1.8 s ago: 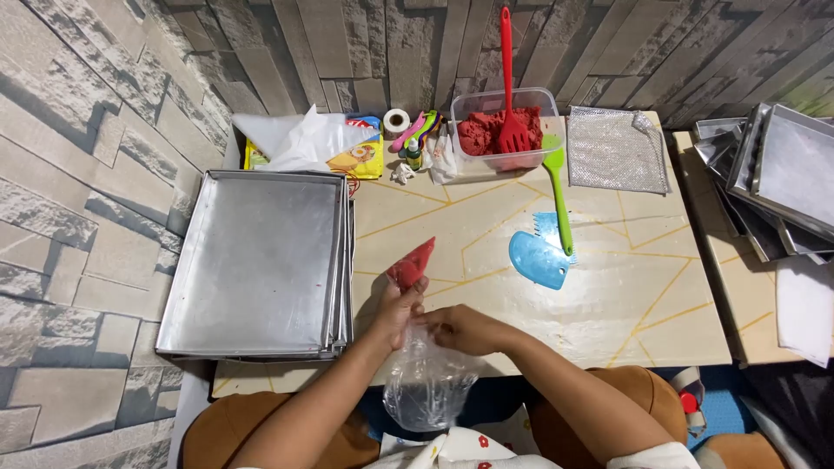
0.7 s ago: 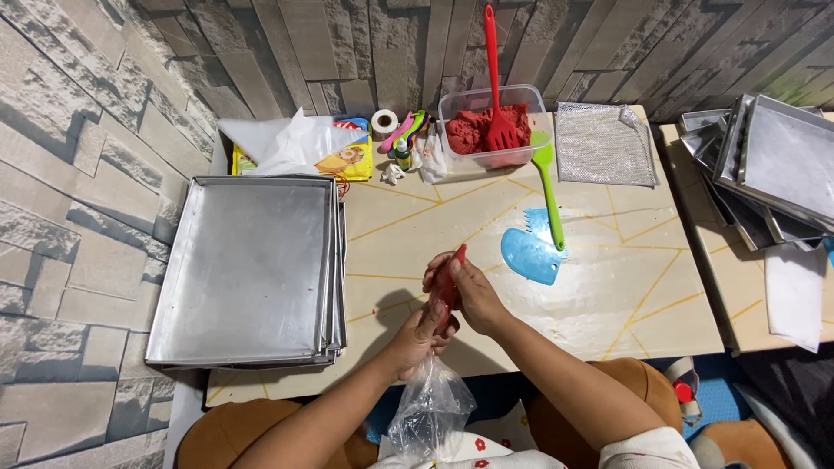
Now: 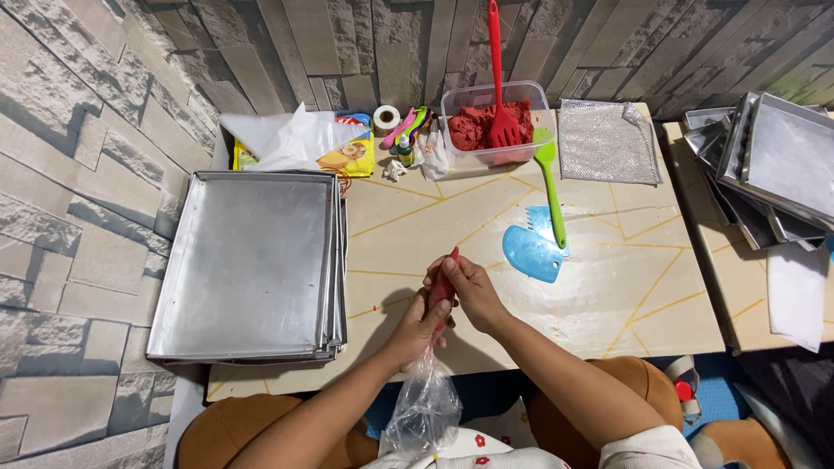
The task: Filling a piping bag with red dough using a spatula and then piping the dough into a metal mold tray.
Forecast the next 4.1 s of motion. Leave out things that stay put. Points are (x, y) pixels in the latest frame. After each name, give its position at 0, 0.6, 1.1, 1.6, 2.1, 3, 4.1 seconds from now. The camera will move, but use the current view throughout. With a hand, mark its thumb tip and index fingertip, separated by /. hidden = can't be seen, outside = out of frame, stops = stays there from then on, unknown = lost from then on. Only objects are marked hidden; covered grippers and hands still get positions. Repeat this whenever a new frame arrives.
clear piping bag with red dough: (434, 326) (416, 316) (423, 300) (415, 294) (410, 297) (412, 286) (398, 291)
left hand: (449, 297)/(448, 290) (412, 279)/(426, 289) (407, 276)/(418, 252) (398, 271)/(402, 263) (389, 262)/(391, 262) (392, 257)/(381, 243) (412, 282)/(384, 243)
right hand: (442, 256)/(428, 269) (431, 273)/(412, 267) (411, 305)/(414, 284) (404, 304)/(411, 283) (407, 296)/(408, 285) (413, 285)/(419, 307) (516, 244)/(515, 215)

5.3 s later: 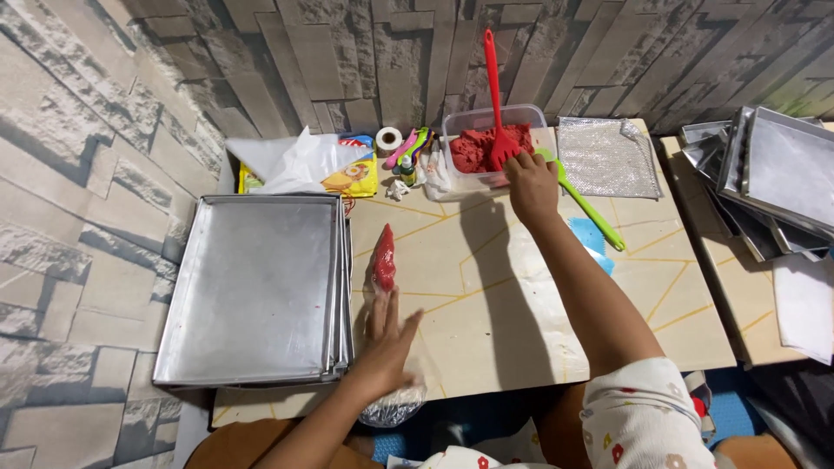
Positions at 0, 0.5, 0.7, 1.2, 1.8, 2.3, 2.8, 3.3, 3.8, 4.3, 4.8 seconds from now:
clear piping bag with red dough: (384, 293) (397, 290) (399, 296) (408, 297) (401, 300) (423, 308) (414, 301) (433, 300) (419, 302) (427, 299) (416, 303)
clear plastic tub of red dough: (495, 149) (499, 220) stops
left hand: (415, 384)/(421, 309) (431, 345)/(421, 310) (413, 344)/(413, 318) (421, 319)/(410, 292) (371, 277)/(380, 275) (415, 316)/(422, 297) (382, 292)/(391, 284) (438, 305)/(428, 298) (374, 280)/(386, 289) (387, 292)/(397, 300) (382, 282)/(392, 289)
right hand: (516, 172)/(511, 172) (492, 258)/(492, 239) (462, 317)/(456, 291) (440, 303)/(434, 299) (425, 331)/(420, 285) (450, 301)/(442, 294) (426, 305)/(427, 300) (458, 266)/(453, 270) (433, 289)/(430, 286) (455, 310)/(456, 266) (433, 314)/(424, 294)

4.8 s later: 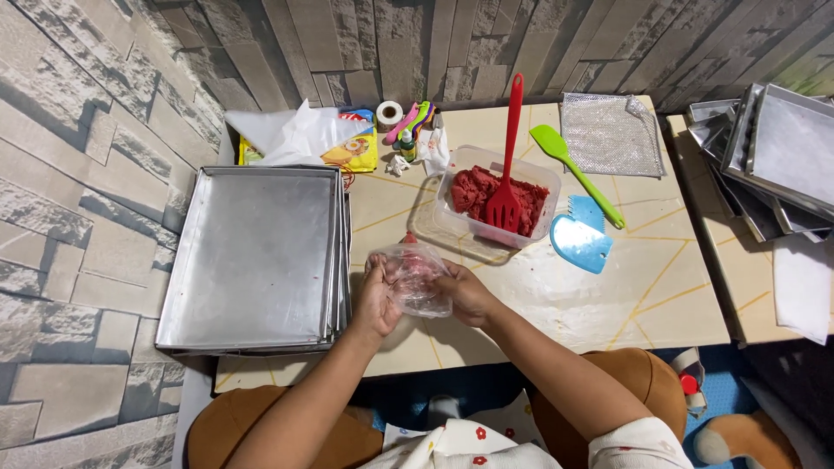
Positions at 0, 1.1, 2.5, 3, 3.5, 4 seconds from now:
red slotted spatula: (508, 158) (508, 158) (535, 221) (486, 240) (519, 201) (516, 214)
left hand: (379, 255)/(389, 262) (411, 267)/(415, 270) (383, 259)/(390, 257) (384, 261)/(393, 259) (389, 264)/(397, 260) (391, 265)/(398, 261)
right hand: (429, 288)/(421, 268) (444, 246)/(434, 255) (514, 217)/(513, 219) (472, 234)/(478, 233) (502, 199)/(498, 216) (509, 209)/(507, 219)

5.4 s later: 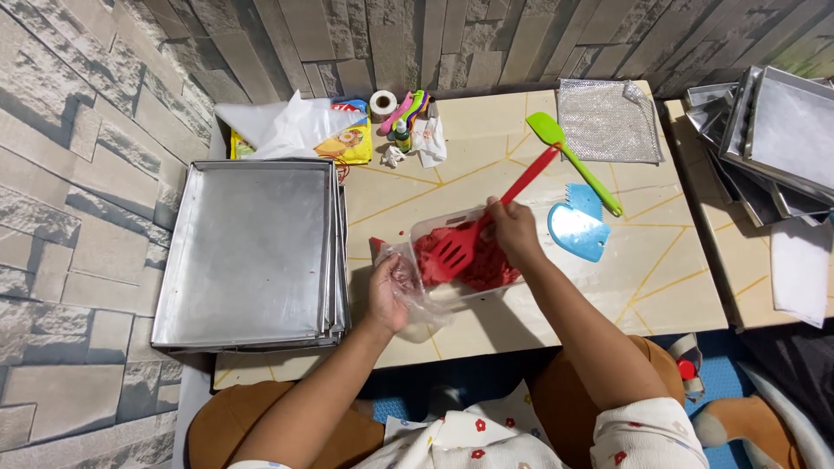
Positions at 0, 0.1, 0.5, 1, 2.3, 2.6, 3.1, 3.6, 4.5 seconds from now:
clear piping bag with red dough: (404, 280) (406, 273) (407, 269) (412, 274) (403, 262) (406, 262) (398, 259) (405, 262) (396, 256)
clear plastic tub of red dough: (469, 254) (483, 246) (499, 237) (487, 248) (498, 227) stops
red slotted spatula: (495, 210) (510, 203) (511, 200) (499, 213) (514, 203) (493, 239) (485, 261) (502, 270) (467, 287)
left hand: (399, 246)/(400, 252) (390, 246)/(395, 248) (389, 246)/(394, 249) (402, 251)/(404, 252) (376, 235)/(385, 227) (373, 234)/(389, 219) (352, 236)/(365, 219) (359, 231)/(377, 217) (364, 246)/(381, 228)
right hand: (495, 200)/(486, 216) (513, 191)/(500, 205) (496, 202)/(493, 215) (492, 206)/(487, 218) (517, 185)/(504, 201) (475, 232)/(471, 234) (464, 247)/(457, 241) (485, 254)/(479, 254) (452, 268)/(450, 267)

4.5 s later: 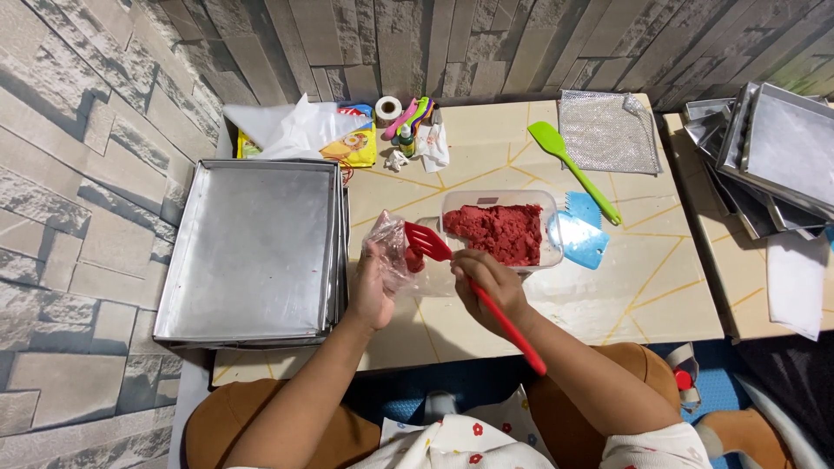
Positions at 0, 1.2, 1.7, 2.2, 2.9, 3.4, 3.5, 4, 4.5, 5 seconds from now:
clear piping bag with red dough: (397, 257) (393, 243) (394, 244) (400, 251) (395, 232) (386, 251) (380, 246) (392, 249) (397, 267) (398, 256)
clear plastic tub of red dough: (500, 229) (499, 233) (505, 194) (508, 130) stops
red slotted spatula: (469, 281) (517, 217) (524, 193) (527, 121) stops
left hand: (366, 246)/(382, 229) (329, 227)/(346, 199) (332, 228)/(347, 199) (343, 229)/(362, 201) (408, 288)/(356, 225) (390, 246)/(388, 230) (381, 254)/(380, 239) (381, 232)/(399, 243) (395, 261)/(441, 271) (400, 250)/(414, 267)
right hand: (453, 268)/(451, 266) (509, 237)/(520, 243) (512, 225)/(506, 221) (432, 253)/(424, 231) (422, 197)/(429, 181) (394, 233)/(381, 205) (414, 234)/(399, 205) (417, 311)/(411, 280) (404, 330)/(426, 283) (398, 316)/(419, 283)

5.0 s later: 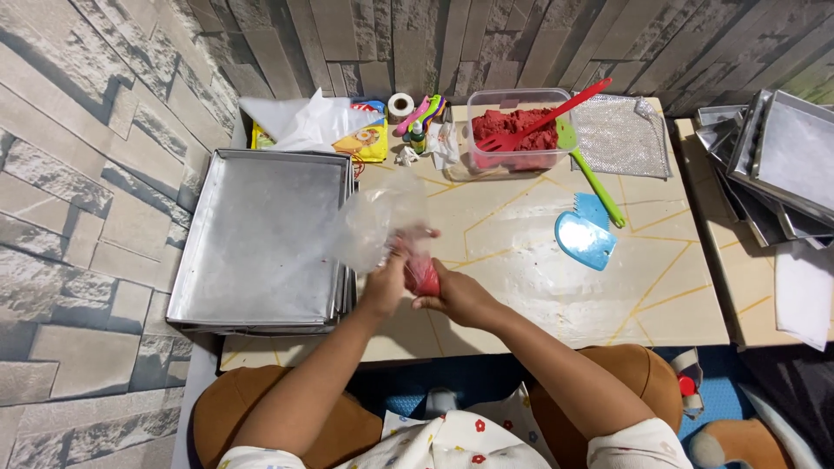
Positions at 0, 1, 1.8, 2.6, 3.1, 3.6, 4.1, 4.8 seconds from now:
clear piping bag with red dough: (407, 248) (412, 251) (275, 219) (275, 221) (314, 221) (396, 245) (450, 304) (465, 290)
left hand: (410, 241)/(422, 259) (423, 254)/(427, 253) (280, 206)/(288, 211) (285, 209)/(291, 208) (323, 216)/(328, 216) (399, 249)/(408, 263) (455, 281)/(450, 277) (481, 331)/(479, 331)
right hand: (405, 307)/(426, 276) (407, 288)/(420, 259) (414, 235)/(411, 226) (401, 264)/(400, 260) (525, 123)/(521, 121) (523, 139)/(522, 133) (434, 246)/(405, 266) (436, 279)/(445, 235)

